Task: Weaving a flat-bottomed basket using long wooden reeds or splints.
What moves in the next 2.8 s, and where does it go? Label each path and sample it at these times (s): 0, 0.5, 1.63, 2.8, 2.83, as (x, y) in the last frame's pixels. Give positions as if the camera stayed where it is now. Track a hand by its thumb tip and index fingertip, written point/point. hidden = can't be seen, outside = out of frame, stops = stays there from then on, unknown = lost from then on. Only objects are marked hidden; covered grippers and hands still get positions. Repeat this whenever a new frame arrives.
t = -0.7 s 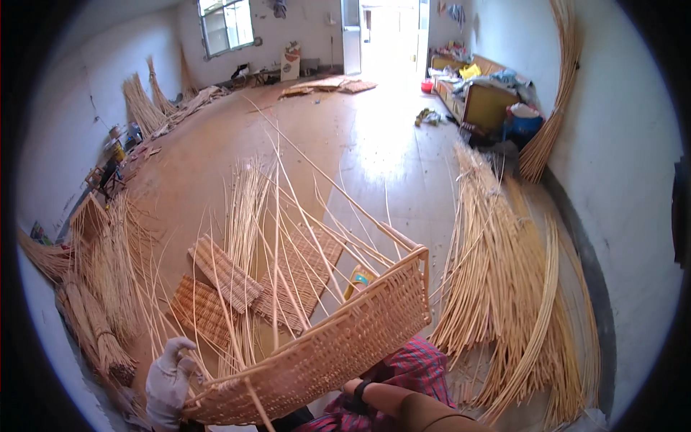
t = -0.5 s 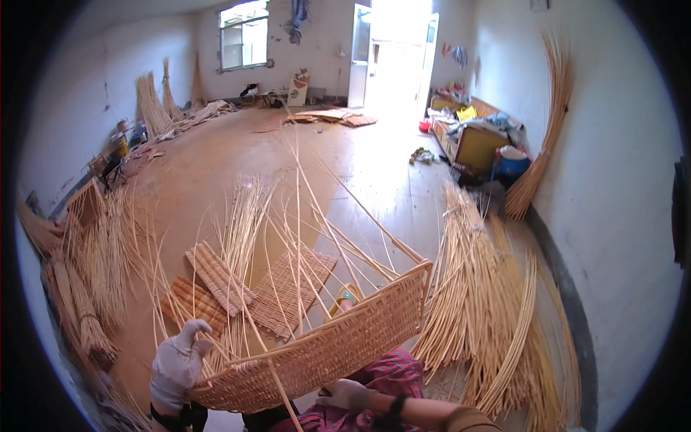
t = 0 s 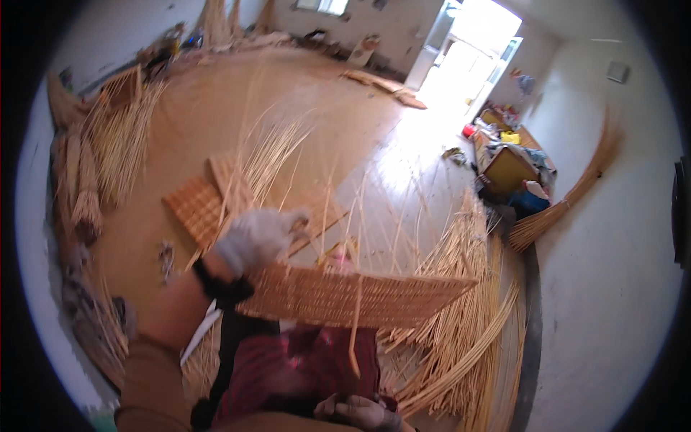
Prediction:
partly woven reed basket: (345, 298) (340, 292) (319, 306) (300, 307) (300, 309)
wooden-handled weaving tool: hidden (574, 305) (399, 385) (323, 329) (323, 332)
left hand: (304, 236)/(301, 224) (318, 226)/(314, 214) (306, 257)/(305, 234) (290, 314)/(295, 291) (291, 315)/(297, 289)
right hand: (340, 408)/(326, 408) (454, 301)/(440, 280) (375, 344)/(353, 322) (301, 322)/(293, 292) (300, 323)/(292, 295)

